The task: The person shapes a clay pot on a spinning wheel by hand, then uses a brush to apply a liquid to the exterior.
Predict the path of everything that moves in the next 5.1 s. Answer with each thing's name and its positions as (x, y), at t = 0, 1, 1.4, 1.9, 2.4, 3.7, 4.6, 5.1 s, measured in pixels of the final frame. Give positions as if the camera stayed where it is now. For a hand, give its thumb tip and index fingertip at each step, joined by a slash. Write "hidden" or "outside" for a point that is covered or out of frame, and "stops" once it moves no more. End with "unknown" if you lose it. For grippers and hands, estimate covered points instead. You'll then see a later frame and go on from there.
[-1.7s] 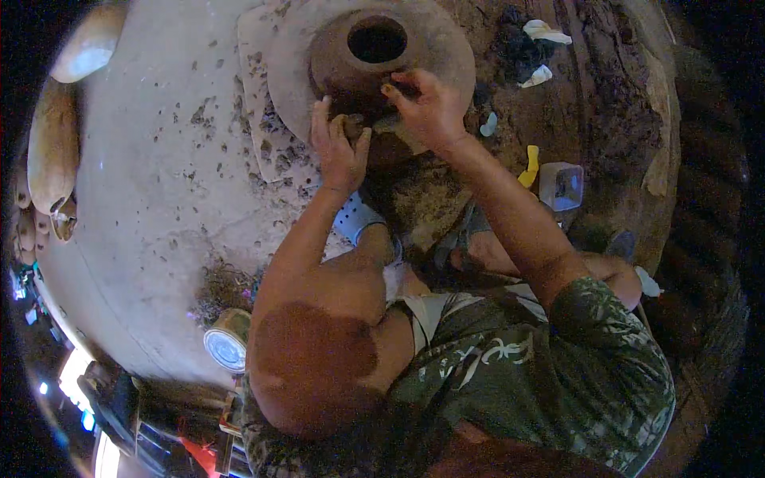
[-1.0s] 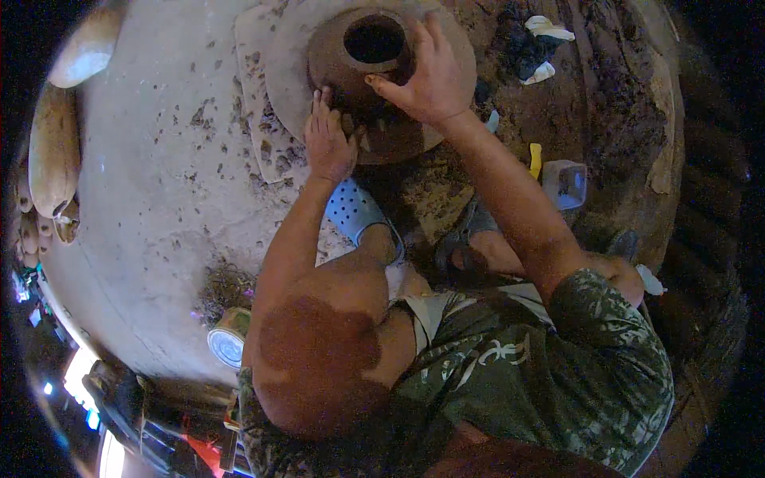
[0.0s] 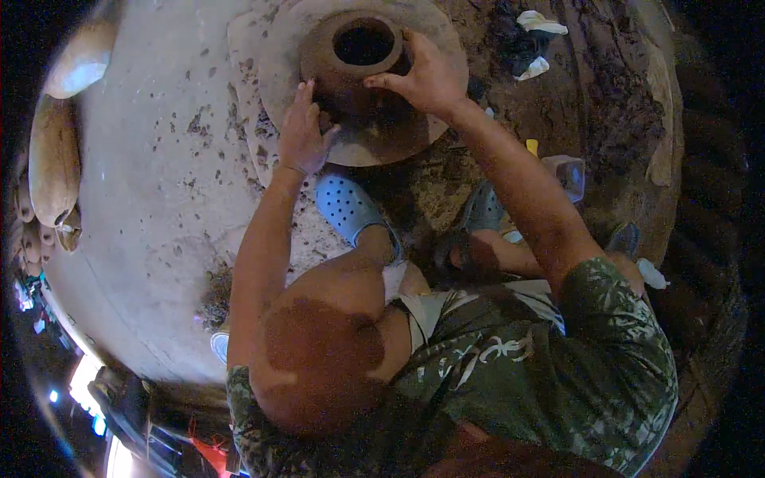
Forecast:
small lump of clay: (325, 122) (342, 123) (344, 122) (338, 122) (333, 123) (365, 138) (381, 163) (326, 119)
left hand: (335, 124)/(318, 100) (355, 127)/(334, 114) (356, 126)/(335, 113) (348, 127)/(328, 113) (345, 123)/(326, 110) (364, 143)/(352, 126) (381, 138)/(389, 154) (344, 120)/(318, 109)
right hand: (375, 83)/(405, 27) (364, 90)/(421, 32) (366, 89)/(423, 22) (384, 78)/(428, 3) (387, 82)/(425, 20) (385, 144)/(373, 121) (400, 163)/(392, 148) (381, 97)/(391, 90)

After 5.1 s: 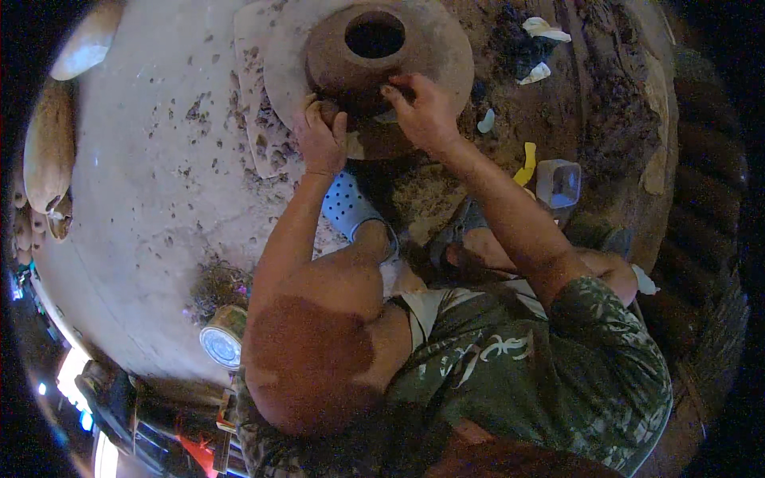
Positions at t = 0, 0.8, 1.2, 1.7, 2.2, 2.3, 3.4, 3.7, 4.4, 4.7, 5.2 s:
small lump of clay: (329, 112) (314, 102) (311, 97) (323, 102) (327, 112) (331, 112) (317, 103) (308, 95) (333, 118) (338, 120) (317, 110)
left hand: (347, 114)/(321, 101) (330, 110)/(310, 91) (325, 105)/(306, 81) (334, 107)/(313, 87) (340, 113)/(316, 95) (342, 113)/(317, 96) (327, 110)/(310, 90) (318, 103)/(304, 79) (348, 118)/(318, 106) (355, 121)/(327, 103) (333, 111)/(309, 95)
right hand: (387, 91)/(397, 86) (400, 70)/(425, 34) (388, 78)/(410, 30) (393, 85)/(422, 33) (384, 82)/(413, 36) (381, 81)/(415, 36) (381, 91)/(421, 41) (404, 81)/(417, 47) (397, 101)/(416, 55) (399, 112)/(418, 58) (409, 99)/(421, 50)

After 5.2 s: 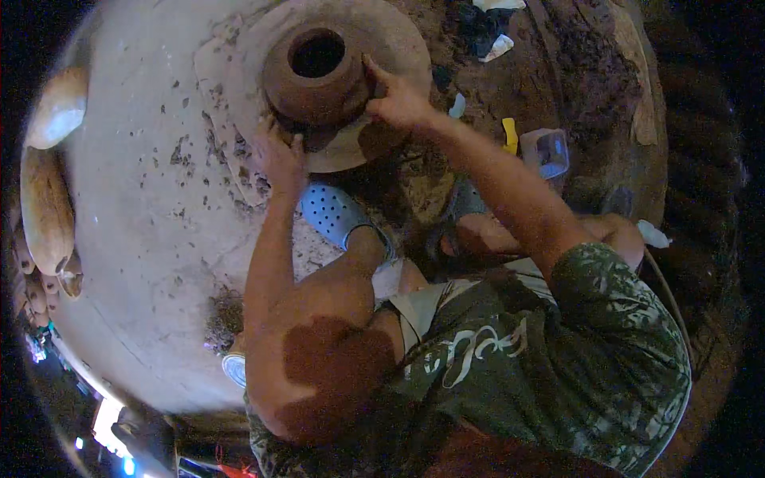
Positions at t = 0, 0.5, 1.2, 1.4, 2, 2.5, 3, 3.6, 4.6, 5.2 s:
round pottery wheel: (344, 142) (335, 141) (336, 142) (338, 141) (332, 141) (331, 138) (340, 141) (332, 144) (304, 137) (304, 137)
small lump of clay: (286, 134) (305, 144) (302, 148) (305, 144) (307, 146) (311, 146) (306, 142) (278, 130) (348, 135) (291, 115)
left hand: (300, 132)/(275, 121) (320, 141)/(290, 137) (319, 141)/(291, 137) (320, 141)/(289, 135) (322, 144)/(291, 137) (328, 142)/(297, 137) (316, 144)/(290, 135) (291, 133)/(273, 121) (344, 128)/(350, 132) (302, 109)/(275, 99)
right hand: (369, 103)/(369, 52) (355, 133)/(372, 73) (358, 126)/(374, 64) (358, 126)/(369, 67) (349, 149)/(362, 87) (345, 136)/(371, 72) (360, 112)/(368, 59) (362, 144)/(337, 119) (362, 143)/(357, 129) (334, 58)/(337, 55)

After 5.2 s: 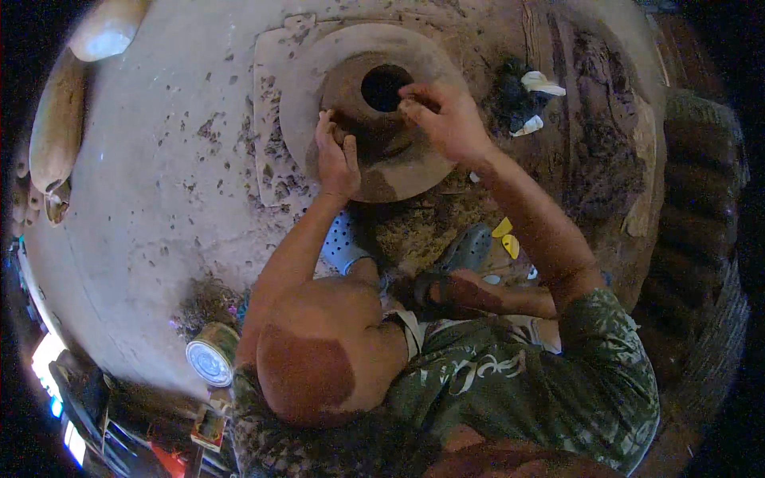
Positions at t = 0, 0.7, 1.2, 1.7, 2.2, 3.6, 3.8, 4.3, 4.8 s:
small lump of clay: (338, 134) (350, 118) (344, 94) (349, 75) (353, 52) (340, 100) (347, 96) (345, 91) (343, 76)
left hand: (351, 134)/(328, 113) (356, 118)/(346, 101) (347, 94)/(349, 83) (351, 74)/(350, 72) (356, 53)/(353, 50) (343, 99)/(340, 95) (348, 96)/(346, 91) (341, 87)/(350, 84) (347, 73)/(348, 69)
right hand: (404, 102)/(404, 98) (372, 92)/(380, 92) (366, 93)/(380, 93) (369, 114)/(386, 109) (397, 124)/(400, 118) (381, 93)/(390, 97) (372, 93)/(380, 100) (365, 100)/(376, 100) (364, 116)/(377, 112)

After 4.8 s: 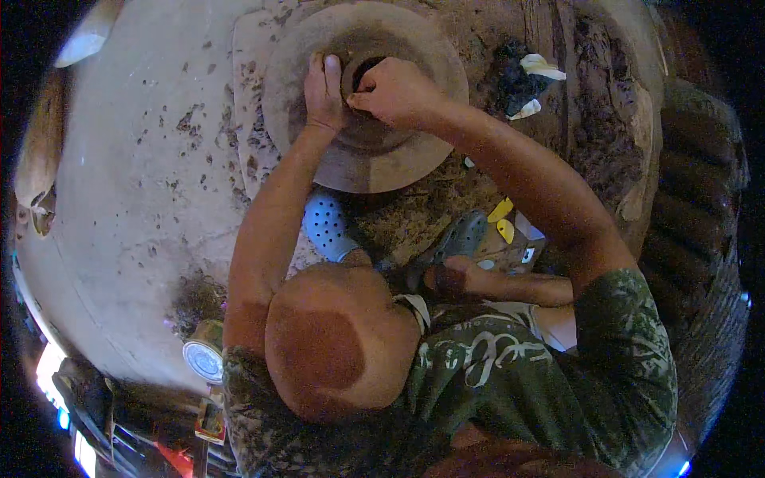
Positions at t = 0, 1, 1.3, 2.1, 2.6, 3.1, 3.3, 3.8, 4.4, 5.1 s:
round pottery wheel: (372, 163) (369, 165) (368, 163) (386, 173) (386, 173) (386, 173) (386, 173) (367, 167) stops
small lump of clay: (329, 59) (326, 71) (329, 53) (362, 102) (384, 138) (331, 97) (334, 104) (333, 94) (325, 82) (318, 131)
left hand: (333, 56)/(334, 51) (325, 68)/(324, 59) (335, 58)/(339, 51) (349, 100)/(345, 108) (389, 137)/(389, 143) (361, 104)/(323, 77) (382, 118)/(334, 80) (376, 116)/(328, 76) (353, 106)/(324, 61) (339, 135)/(311, 112)
right hand: (352, 103)/(367, 97) (350, 78)/(362, 84) (345, 85)/(362, 86) (388, 129)/(377, 102) (400, 157)/(397, 140) (370, 70)/(381, 67) (360, 67)/(368, 70) (345, 67)/(360, 75) (358, 95)/(376, 87) (365, 103)/(382, 92)

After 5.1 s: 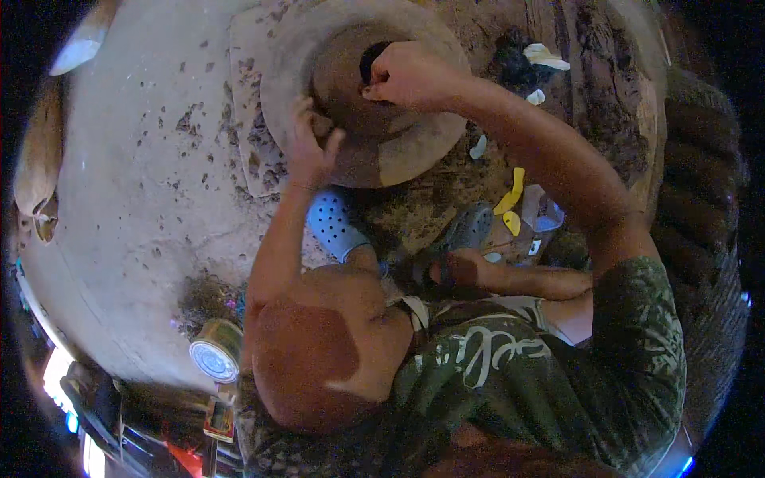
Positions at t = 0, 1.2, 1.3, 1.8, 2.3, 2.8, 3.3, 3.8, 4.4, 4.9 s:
small lump of clay: (320, 125) (256, 91) (249, 86) (305, 125) (291, 98) (293, 83) (336, 150) (339, 151) (360, 162) (350, 158)
left hand: (342, 129)/(312, 106) (290, 99)/(265, 86) (277, 92)/(252, 80) (321, 123)/(297, 107) (306, 96)/(282, 80) (308, 91)/(283, 72) (349, 154)/(336, 127) (354, 154)/(343, 143) (358, 152)/(356, 151) (363, 162)/(345, 148)
right hand: (368, 96)/(385, 85) (371, 100)/(378, 89) (369, 101)/(376, 90) (371, 99)/(377, 87) (393, 101)/(397, 88) (425, 53)/(428, 45) (425, 59)/(431, 54) (399, 120)/(407, 114) (402, 167)/(399, 154) (381, 122)/(381, 113)

